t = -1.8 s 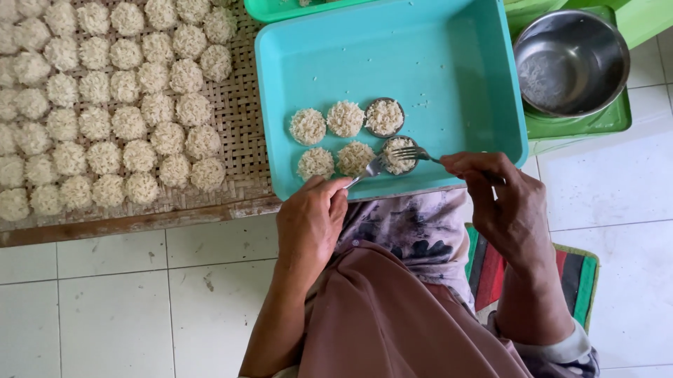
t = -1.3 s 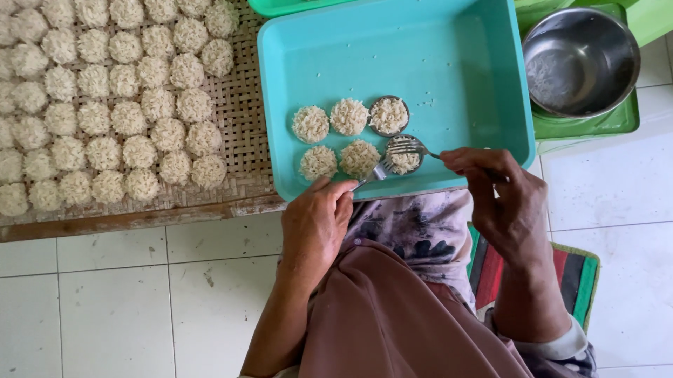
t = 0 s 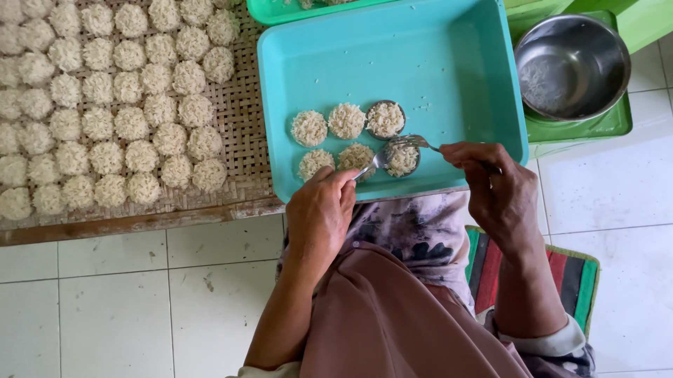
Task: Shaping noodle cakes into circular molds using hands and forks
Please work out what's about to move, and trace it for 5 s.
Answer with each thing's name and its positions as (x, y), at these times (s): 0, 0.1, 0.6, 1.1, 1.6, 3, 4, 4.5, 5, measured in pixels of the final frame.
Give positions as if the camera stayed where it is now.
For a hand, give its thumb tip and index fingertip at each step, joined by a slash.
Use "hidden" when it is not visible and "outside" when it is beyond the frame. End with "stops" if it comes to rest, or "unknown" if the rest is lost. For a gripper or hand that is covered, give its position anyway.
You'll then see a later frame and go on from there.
metal fork: (357, 174) (358, 174) (339, 182) (349, 179) (352, 180) (353, 183) (353, 186) stops
metal fork: (447, 153) (446, 155) (434, 171) (440, 158) (438, 158) (456, 170) (445, 171) stops
left hand: (351, 185)/(357, 174) (351, 185)/(357, 173) (329, 195)/(336, 181) (340, 195)/(341, 181) (341, 195)/(343, 181) (342, 196)/(345, 182) (343, 201)/(345, 188) (345, 199)/(348, 189) (347, 196)/(350, 187)
right hand: (464, 153)/(449, 157) (463, 158)/(452, 161) (457, 170)/(443, 176) (463, 167)/(459, 160) (459, 172)/(455, 162) (484, 177)/(481, 175) (467, 180)/(464, 170) stops

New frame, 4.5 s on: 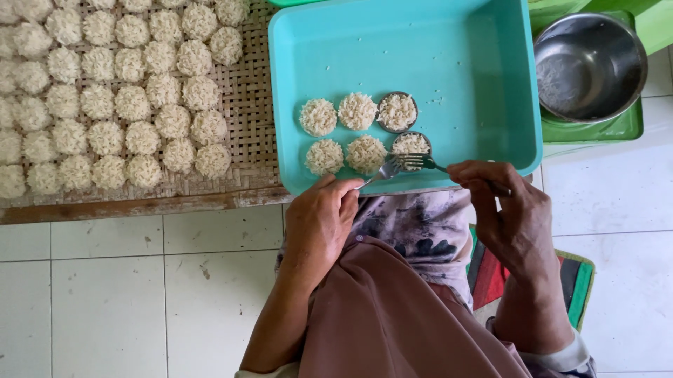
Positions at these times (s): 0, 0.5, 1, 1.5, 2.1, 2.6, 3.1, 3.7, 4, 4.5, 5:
metal fork: (364, 184) (366, 184) (364, 183) (364, 179) (343, 178) (349, 180) (361, 178) outside outside outside (361, 108)
metal fork: (450, 172) (454, 170) (471, 167) (456, 161) (451, 165) (458, 162) (488, 158) outside outside outside (469, 67)
small clump of rice-like noodle mixture: hidden hidden hidden hidden hidden hidden hidden hidden hidden outside (399, 65)
left hand: (353, 195)/(357, 185) (356, 192)/(358, 184) (353, 192)/(357, 181) (353, 191)/(357, 177) (331, 194)/(333, 176) (339, 194)/(341, 177) (352, 189)/(355, 176) (338, 1)/outside outside outside (351, 121)/(355, 105)
right hand: (472, 184)/(469, 170) (475, 185)/(472, 169) (501, 180)/(492, 166) (478, 173)/(478, 163) (478, 166)/(474, 163) (484, 162)/(480, 157) (526, 155)/(517, 152) outside outside outside (490, 63)/(486, 61)

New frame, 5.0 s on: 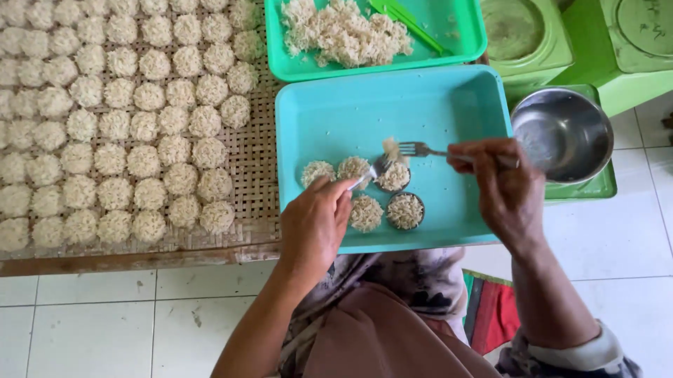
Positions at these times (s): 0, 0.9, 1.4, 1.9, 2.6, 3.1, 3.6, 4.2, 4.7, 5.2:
metal fork: (356, 183) (352, 206) (355, 202) (360, 203) (365, 202) (356, 192) (354, 191) (348, 197) (348, 198) (357, 191)
metal fork: (455, 155) (443, 188) (429, 193) (455, 193) (452, 190) (446, 171) (448, 179) (442, 184) (444, 183) (438, 184)
left hand: (347, 195)/(351, 180) (340, 216)/(349, 205) (346, 212)/(352, 200) (350, 216)/(359, 204) (350, 215)/(360, 204) (344, 206)/(352, 195) (343, 202)/(349, 193) (335, 207)/(343, 197) (337, 207)/(345, 197) (345, 204)/(352, 194)
right hand: (475, 155)/(471, 152) (463, 193)/(450, 196) (448, 197)/(434, 199) (478, 193)/(465, 197) (473, 188)/(458, 196) (472, 169)/(459, 175) (473, 175)/(462, 181) (469, 178)/(457, 187) (467, 178)/(456, 184) (455, 186)/(442, 190)

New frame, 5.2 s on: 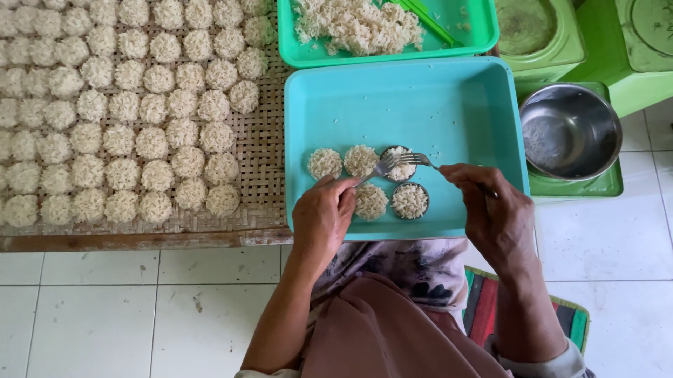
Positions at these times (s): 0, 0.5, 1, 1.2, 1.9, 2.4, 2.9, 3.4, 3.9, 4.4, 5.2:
metal fork: (364, 180) (349, 185) (345, 198) (349, 197) (352, 194) (354, 191) (358, 189) (354, 182) (350, 194) (351, 188) (363, 190)
metal fork: (445, 172) (456, 170) (440, 180) (439, 180) (431, 180) (432, 182) (450, 188) (460, 183) (444, 185) (438, 172) (442, 182)
left hand: (351, 192)/(358, 183) (334, 194)/(343, 184) (333, 208)/(341, 200) (339, 209)/(345, 199) (336, 205)/(345, 196) (339, 204)/(349, 195) (342, 202)/(351, 193) (343, 194)/(351, 186) (339, 204)/(349, 195) (343, 195)/(351, 187) (353, 201)/(360, 191)
right hand: (462, 175)/(449, 178) (483, 169)/(468, 174) (462, 176)/(450, 182) (463, 175)/(449, 183) (452, 182)/(437, 186) (455, 181)/(440, 186) (478, 187)/(462, 194) (489, 183)/(473, 186) (471, 185)/(454, 190) (461, 172)/(447, 177) (461, 183)/(446, 187)

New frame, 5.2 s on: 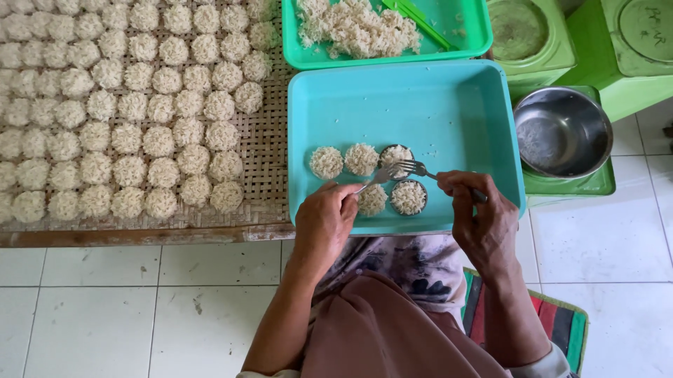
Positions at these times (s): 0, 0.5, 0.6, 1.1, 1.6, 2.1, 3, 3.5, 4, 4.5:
metal fork: (364, 187) (374, 185) (369, 184) (359, 169) (362, 170) (367, 154) (323, 153) (319, 153) (322, 154) (323, 158)
metal fork: (441, 180) (438, 180) (442, 182) (453, 159) (449, 159) (385, 149) (313, 164) stops
left hand: (354, 198)/(361, 189) (363, 195)/(371, 186) (358, 195)/(366, 186) (350, 179)/(357, 172) (353, 180)/(360, 172) (373, 162)/(377, 173) (313, 163)/(318, 165) stops
right hand: (459, 180)/(445, 184) (454, 182)/(441, 186) (457, 184)/(444, 186) (478, 163)/(463, 165) (467, 167)/(454, 173) (382, 192)/(366, 189) (319, 4)/outside outside outside (356, 4)/outside

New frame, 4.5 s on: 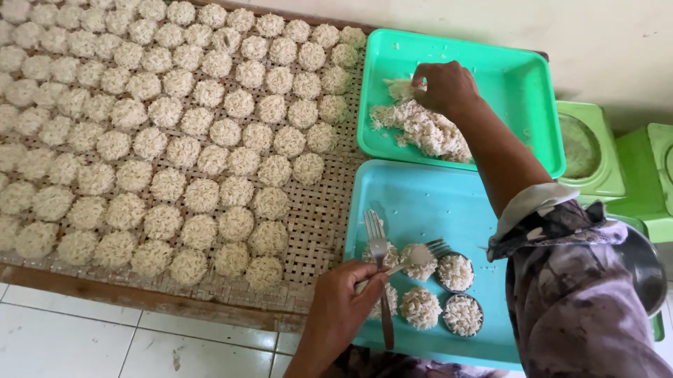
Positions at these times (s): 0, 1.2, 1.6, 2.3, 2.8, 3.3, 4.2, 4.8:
metal fork: (394, 270) (422, 307) (419, 309) (423, 309) (415, 309) (401, 296) (397, 291) (414, 313)
metal fork: (382, 277) (400, 317) (398, 318) (400, 319) (394, 316) (384, 305) (379, 302) (397, 317)
left hand: (384, 282)/(382, 275) (404, 326)/(402, 318) (404, 327)/(401, 317) (407, 329)/(403, 321) (403, 324)/(396, 314) (387, 311)/(385, 302) (382, 305)/(383, 304) (399, 326)/(399, 317)
right hand: (422, 95)/(420, 85) (460, 284)/(465, 282) (482, 293)/(476, 292) (470, 291)/(471, 293) (483, 283)/(485, 281) (442, 111)/(434, 100) (470, 94)/(473, 84) (487, 288)/(469, 276)

